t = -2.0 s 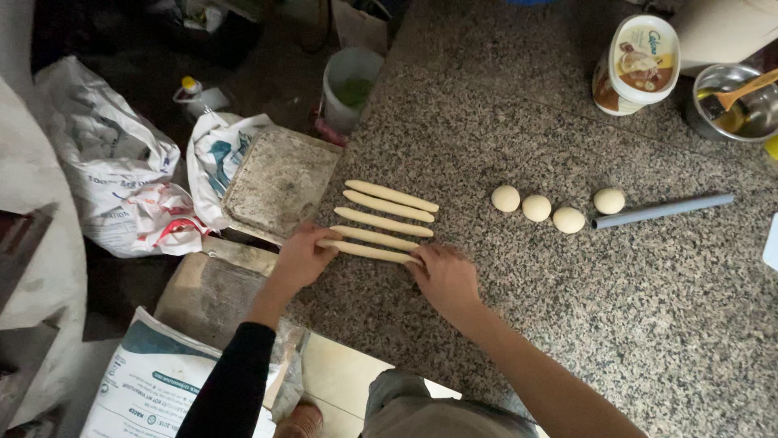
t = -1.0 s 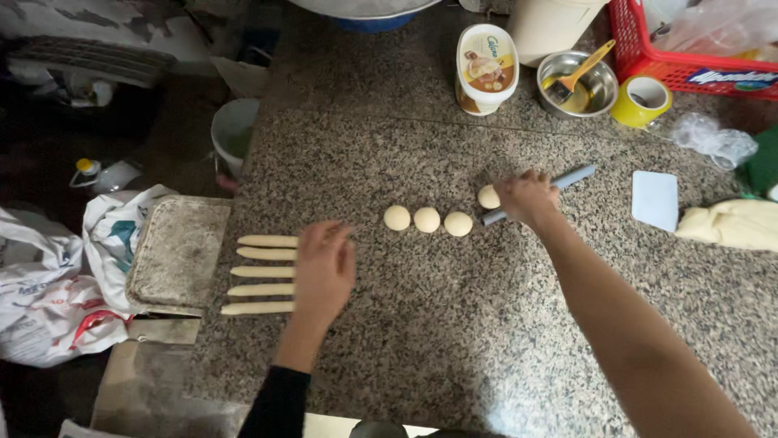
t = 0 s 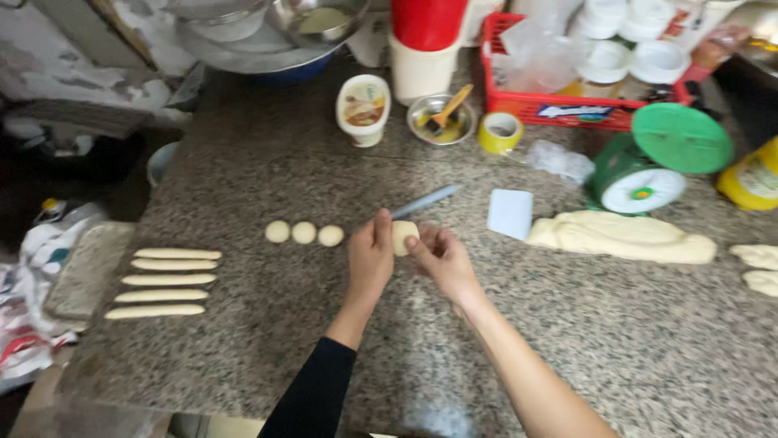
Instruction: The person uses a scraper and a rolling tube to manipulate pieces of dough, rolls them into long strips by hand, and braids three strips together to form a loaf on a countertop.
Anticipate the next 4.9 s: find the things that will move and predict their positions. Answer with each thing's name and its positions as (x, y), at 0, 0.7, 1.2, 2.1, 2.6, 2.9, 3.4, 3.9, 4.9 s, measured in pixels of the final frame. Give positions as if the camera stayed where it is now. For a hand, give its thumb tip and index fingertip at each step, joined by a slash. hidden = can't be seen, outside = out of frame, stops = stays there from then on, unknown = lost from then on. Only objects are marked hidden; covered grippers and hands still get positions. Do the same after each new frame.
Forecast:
dough piece: (404, 237) (458, 234) (499, 226) (478, 212) (442, 284) (444, 283) (442, 281) (445, 279) (442, 289)
gray rolling tube: (410, 208) (410, 208) (410, 208) (410, 208) (410, 208) (410, 208) (452, 246) (446, 277) (444, 300)
left hand: (388, 212)/(397, 233) (454, 206)/(457, 224) (492, 233)/(490, 263) (480, 226)/(472, 222) (445, 311)/(444, 288) (424, 284)/(426, 272) (413, 257)/(418, 249) (435, 236)/(433, 214) (421, 300)/(416, 270)
right hand: (411, 240)/(416, 232) (471, 233)/(460, 237) (526, 202)/(499, 228) (554, 216)/(515, 219) (460, 300)/(456, 288) (461, 314)/(458, 294) (483, 265)/(489, 230) (475, 248)/(479, 239) (463, 305)/(480, 277)

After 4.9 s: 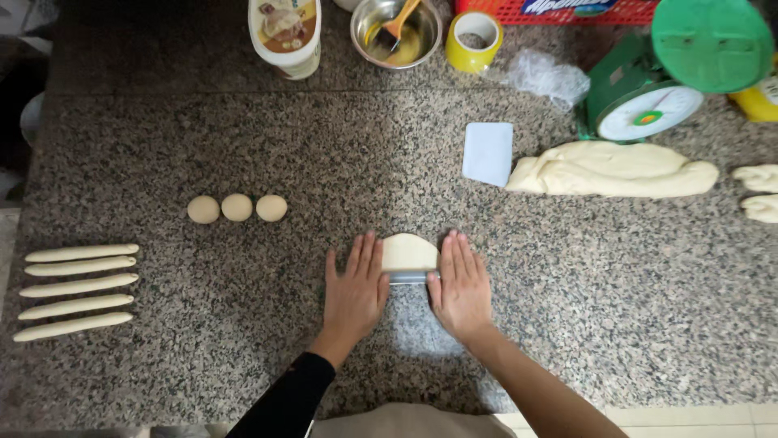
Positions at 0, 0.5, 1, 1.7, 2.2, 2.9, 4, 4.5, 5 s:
dough piece: (408, 257) (414, 249) (411, 236) (409, 240) (411, 242) (410, 237) (415, 256) (414, 263) (412, 269)
gray rolling tube: (408, 277) (412, 247) (414, 131) (384, 159) (333, 199) stops
left hand: (385, 274)/(376, 239) (389, 269)/(380, 236) (394, 180)/(387, 147) (350, 226)/(358, 191) (405, 250)/(403, 218) (406, 272)/(405, 242) (412, 293)/(408, 263) (412, 297)/(409, 265) (408, 295)/(404, 271)
right hand: (433, 273)/(451, 238) (445, 262)/(455, 237) (426, 177)/(447, 142) (444, 204)/(440, 192) (413, 248)/(411, 221) (418, 272)/(416, 240) (424, 292)/(422, 263) (424, 299)/(421, 268) (422, 301)/(419, 270)

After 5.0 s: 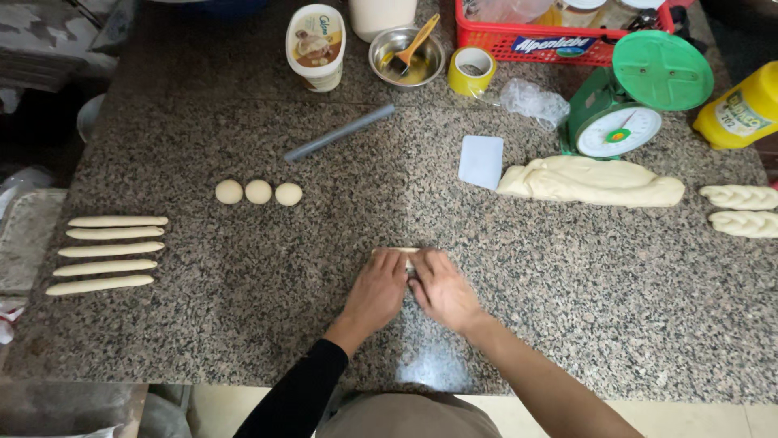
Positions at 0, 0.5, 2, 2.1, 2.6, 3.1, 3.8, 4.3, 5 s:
dough piece: (407, 252) (410, 253) (409, 270) (409, 268) (410, 261) (410, 253) (406, 245) (409, 243) (405, 256)
left hand: (402, 278)/(400, 256) (405, 287)/(404, 262) (409, 230)/(404, 225) (409, 220)/(401, 209) (405, 288)/(380, 253) (415, 269)/(410, 231) (413, 224)/(411, 194) (404, 212)/(391, 178) (393, 234)/(379, 202)
right hand: (415, 283)/(414, 255) (416, 290)/(416, 263) (420, 251)/(420, 237) (406, 231)/(411, 205) (396, 277)/(422, 249) (398, 262)/(417, 221) (413, 219)/(426, 192) (425, 210)/(443, 184) (421, 228)/(431, 198)

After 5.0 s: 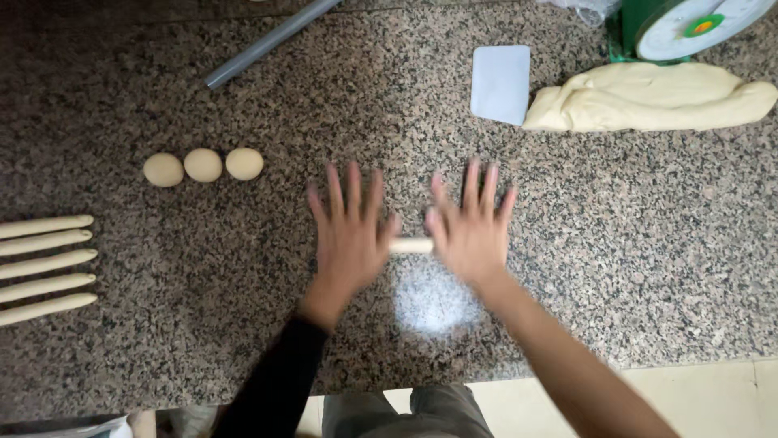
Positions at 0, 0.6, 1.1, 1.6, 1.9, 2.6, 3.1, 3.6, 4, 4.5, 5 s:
dough piece: (412, 246) (413, 294) (414, 282) (414, 224) (416, 294) (412, 279) (414, 279) (204, 325) (33, 349) (38, 334) (18, 345)
left hand: (393, 214)/(371, 171) (401, 317)/(397, 273) (391, 285)/(410, 258) (409, 184)/(392, 134) (409, 327)/(402, 278) (388, 304)/(374, 255) (378, 293)/(377, 281) (161, 363)/(152, 335) outside outside outside
right hand: (429, 206)/(439, 163) (421, 307)/(418, 265) (422, 297)/(420, 251) (425, 175)/(441, 130) (425, 324)/(423, 280) (439, 315)/(449, 257) (440, 306)/(445, 295) (212, 349)/(197, 320) (28, 380)/(31, 360) (39, 358)/(43, 336) (59, 366)/(36, 347)

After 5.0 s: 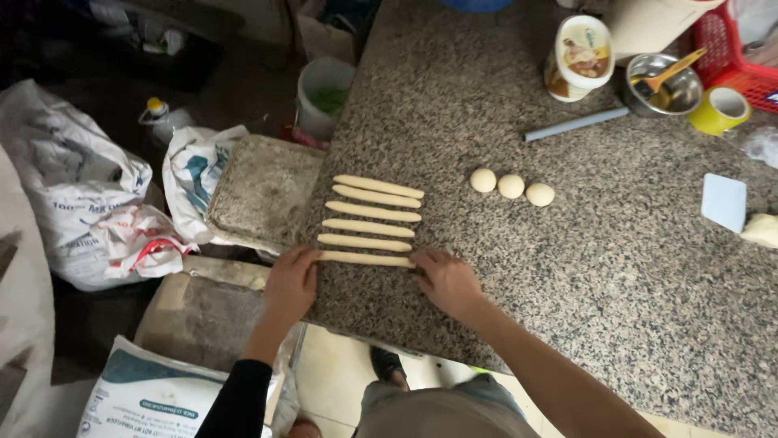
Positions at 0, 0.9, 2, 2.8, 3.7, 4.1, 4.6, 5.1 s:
dough piece: (365, 259) (371, 239) stops
dough strip: (379, 186) (379, 186) (384, 174) (652, 219) (703, 287) (699, 246) (719, 287) (721, 290)
left hand: (314, 264)/(318, 249) (604, 279)/(594, 246) (362, 164)/(359, 159) (684, 197)/(676, 190) (735, 305)/(709, 268) (708, 210)/(689, 177) (727, 301)/(722, 264) (723, 298)/(719, 267)
right hand: (416, 279)/(415, 258) (691, 247)/(646, 248) (513, 166)/(497, 173) (679, 208)/(648, 227) (717, 314)/(724, 275) (730, 207)/(732, 189) (738, 294)/(739, 262) (745, 311)/(742, 274)

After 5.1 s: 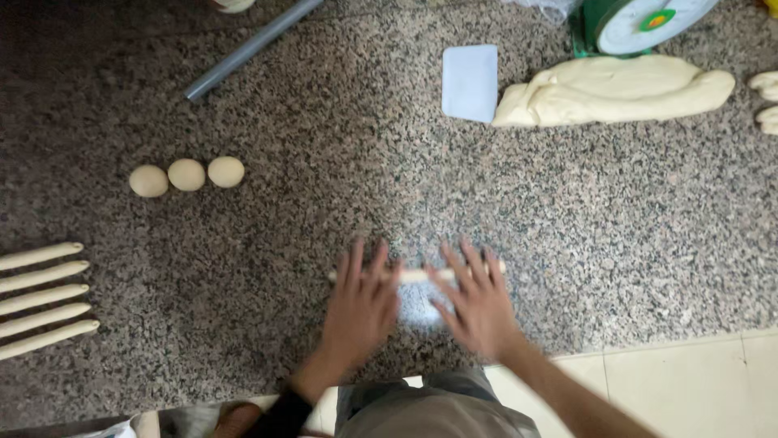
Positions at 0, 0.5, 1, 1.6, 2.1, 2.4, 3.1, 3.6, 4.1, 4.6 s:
dough strip: (416, 275) (419, 224) (431, 260) (338, 268) (235, 285) (230, 284) (230, 295) stops
dough strip: (29, 257) (29, 257) (29, 257) (29, 257) (29, 257) (29, 257) (29, 257) (33, 259) (98, 279) (460, 253)
left hand: (401, 297)/(401, 256) (397, 196)/(376, 155) (381, 284)/(374, 260) (315, 329)/(295, 307) (221, 356)/(216, 349) (214, 356)/(204, 345) outside outside (35, 307)/(44, 282) (424, 279)/(427, 257)
right hand: (430, 299)/(421, 260) (434, 203)/(444, 156) (490, 270)/(490, 258) (370, 250)/(357, 236) (211, 241)/(215, 227) (214, 230)/(220, 221) (111, 232)/(109, 215) (142, 235)/(145, 224) (192, 229)/(173, 245) (509, 257)/(500, 252)

